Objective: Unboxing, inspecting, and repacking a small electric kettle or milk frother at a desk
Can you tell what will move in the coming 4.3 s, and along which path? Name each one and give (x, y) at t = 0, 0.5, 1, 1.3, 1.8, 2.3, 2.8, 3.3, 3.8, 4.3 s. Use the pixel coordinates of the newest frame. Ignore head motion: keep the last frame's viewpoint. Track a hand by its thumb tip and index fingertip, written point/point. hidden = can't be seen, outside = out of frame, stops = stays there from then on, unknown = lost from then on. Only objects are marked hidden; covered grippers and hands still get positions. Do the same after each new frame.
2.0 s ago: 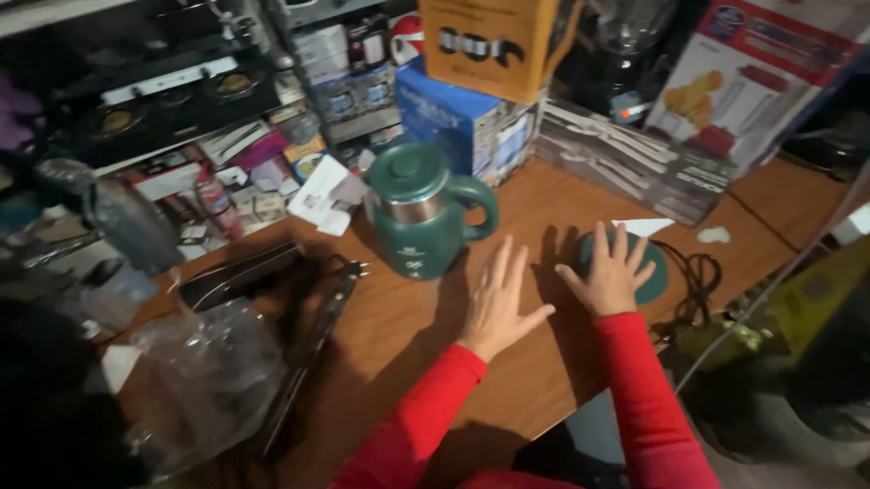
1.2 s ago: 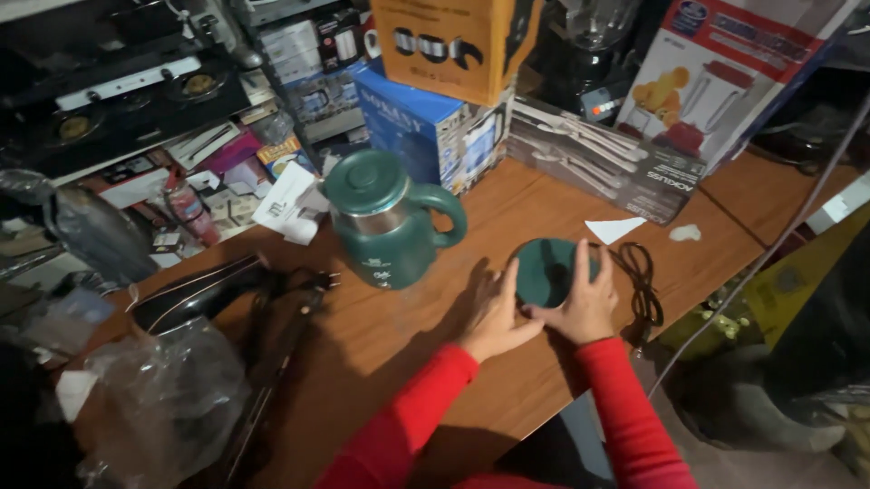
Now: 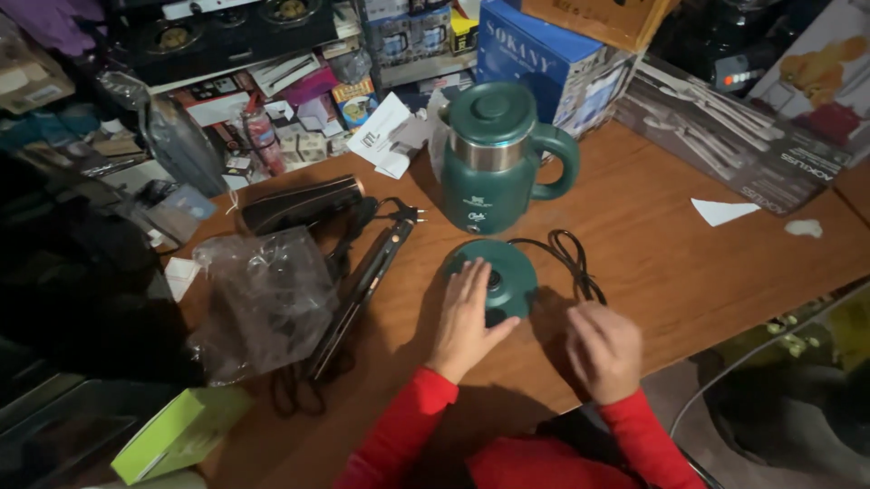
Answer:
left hand: (519, 323)/(489, 264) (533, 309)/(514, 262) (468, 274)/(475, 246) (490, 298)/(483, 271) (493, 298)/(489, 270) (495, 302)/(486, 276) (556, 287)/(552, 284) (574, 273)/(567, 267) (569, 278)/(567, 266) (567, 278)/(566, 267)
right hand: (570, 332)/(568, 308) (592, 318)/(607, 289) (620, 306)/(616, 293) (620, 303)/(618, 293) (623, 302)/(623, 292) (625, 303)/(621, 294) (617, 309)/(599, 300) (601, 301)/(596, 283) (579, 276)/(572, 269) (577, 270)/(571, 282)

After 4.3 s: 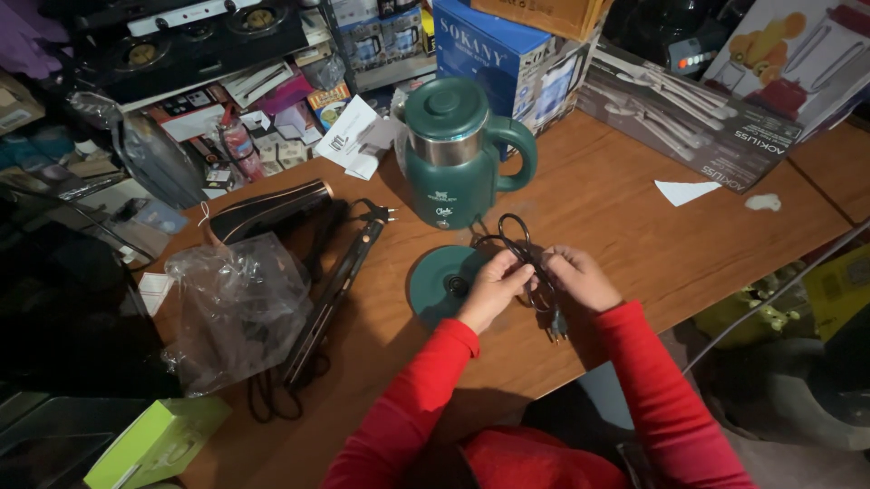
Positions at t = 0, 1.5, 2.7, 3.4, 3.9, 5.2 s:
black power cord with plug: (530, 265) (531, 263) (526, 266) (522, 258) (550, 265) (593, 212)
thin black twist tie: hidden hidden (562, 240) (581, 220) stops
left hand: (534, 265)/(533, 255) (532, 266)/(533, 258) (526, 262)/(521, 262) (525, 262)/(523, 256) (524, 275)/(514, 245) (516, 309)/(519, 276)
right hand: (541, 257)/(536, 268) (548, 263)/(542, 250) (579, 236)/(582, 243) (529, 277)/(533, 258) (568, 280)/(568, 256) (683, 230)/(671, 216)

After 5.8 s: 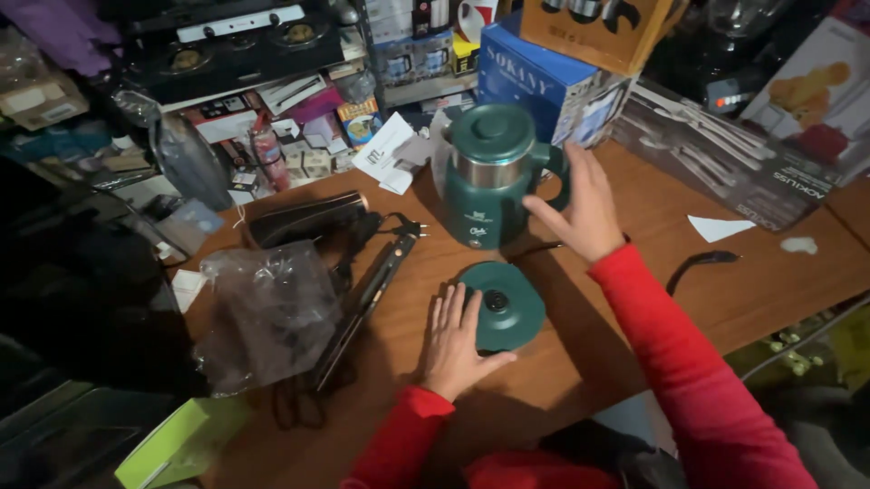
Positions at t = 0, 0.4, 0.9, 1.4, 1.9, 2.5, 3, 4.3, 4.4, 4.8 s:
round green kettle base: (499, 304) (494, 304) (494, 303) (554, 287) stops
green electric kettle: (489, 185) (495, 184) (573, 226) (606, 336) (650, 345) (642, 340) (655, 320) (744, 317) stops
green kettle lid: (492, 132) (492, 132) (492, 132) (643, 295) (651, 267) (538, 308) (499, 313) (587, 358) (586, 355) (571, 345)
crumpled clear plastic bag: hidden hidden hidden hidden (759, 318) (759, 318) (759, 318) (786, 253) (834, 140) (670, 156)
left hand: (517, 361)/(478, 290) (514, 358)/(470, 286) (509, 338)/(453, 262) (653, 364)/(698, 245) (719, 340)/(756, 204) (573, 374)/(577, 254) (530, 371)/(519, 264) (619, 430)/(629, 305) (615, 434)/(626, 306) (609, 413)/(609, 292)
right hand: (521, 202)/(565, 143) (536, 164)/(559, 163) (646, 225)/(669, 215) (677, 337)/(706, 318) (685, 390)/(716, 350) (689, 387)/(720, 348) (748, 335)/(752, 319) (864, 197)/outside outside (739, 193)/(744, 165)

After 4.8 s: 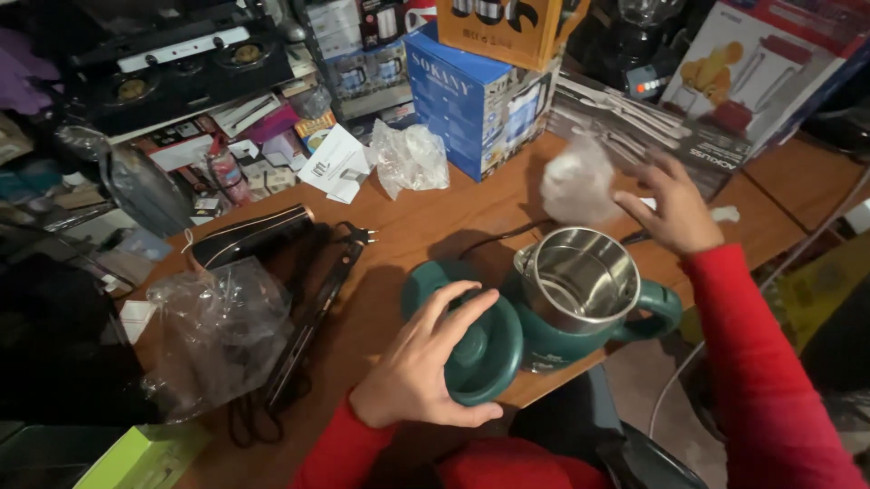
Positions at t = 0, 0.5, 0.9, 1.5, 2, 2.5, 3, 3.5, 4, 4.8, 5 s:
green electric kettle: (571, 302) (555, 306) (532, 287) (418, 288) (445, 281) (439, 293) stops
green kettle lid: (478, 348) (394, 318) (349, 330) (337, 329) (390, 277) (453, 230) (443, 235) (447, 234) stops
left hand: (498, 410)/(493, 297) (418, 360)/(386, 269) (371, 365)/(332, 290) (364, 380)/(312, 284) (416, 340)/(370, 228) (466, 299)/(468, 195) (455, 301)/(457, 201) (478, 282)/(488, 215) (471, 271)/(488, 218) stops
right hand: (628, 190)/(632, 163) (627, 327)/(652, 282) (612, 293)/(637, 275) (484, 265)/(513, 248) (507, 249)/(520, 241) (484, 304)/(536, 245) (482, 315)/(531, 252) (468, 320)/(519, 250) stops

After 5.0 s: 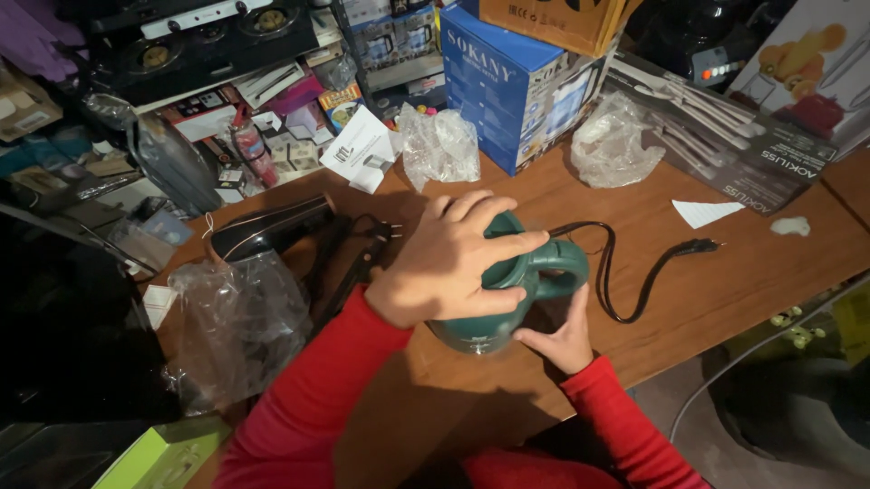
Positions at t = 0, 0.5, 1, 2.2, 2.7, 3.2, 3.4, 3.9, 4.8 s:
green electric kettle: (478, 310) (478, 311) (454, 297) (452, 256) stops
green kettle lid: (492, 244) (493, 246) (450, 219) stops
black power cord with plug: (623, 310) (623, 310) (623, 310) (623, 310) (623, 310) (614, 212) (619, 232) (704, 294) (730, 348)
white power strip: hidden hidden hidden hidden hidden outside outside (726, 330) (701, 355)
left hand: (519, 293)/(540, 239) (518, 293)/(538, 244) (480, 285)/(493, 226) (652, 279)/(638, 236) (650, 273)/(642, 234) (614, 268)/(620, 256) (600, 293)/(600, 282) (644, 321)/(634, 308) (648, 341)/(648, 324)

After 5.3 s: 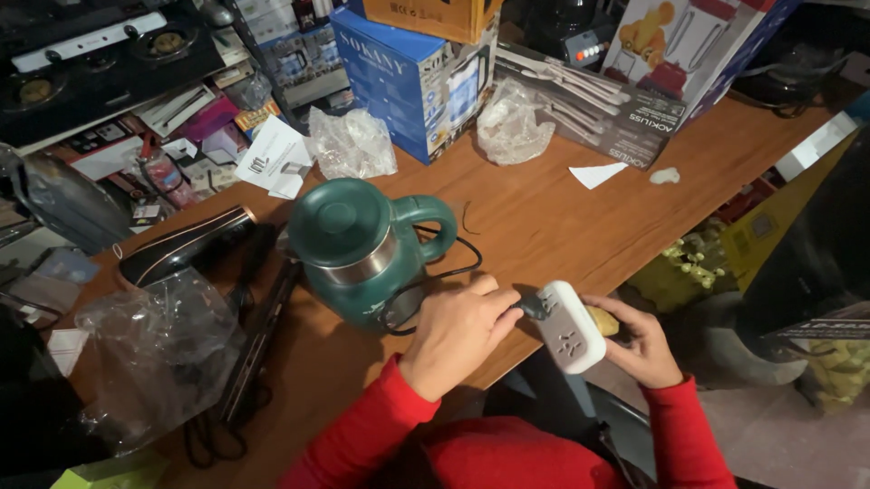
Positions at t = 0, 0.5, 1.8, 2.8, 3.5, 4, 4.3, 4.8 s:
black power cord with plug: (449, 274) (450, 285) (439, 306) (444, 292) (495, 208) (463, 261) stops
white power strip: (568, 326) (567, 339) (558, 366) (555, 350) (591, 199) (589, 203) (597, 224) (597, 224)
left hand: (516, 311)/(518, 304) (522, 324)/(523, 311) (526, 355)/(519, 334) (525, 336)/(518, 318) (518, 287)/(521, 244) (417, 350)/(418, 341) (356, 358)/(357, 349) (352, 356)/(351, 344)
right hand: (589, 341)/(585, 295) (582, 354)/(573, 308) (584, 381)/(568, 332) (580, 371)/(567, 317) (604, 213)/(606, 181) (599, 215)/(621, 175) (604, 238)/(631, 187) (609, 242)/(643, 197)

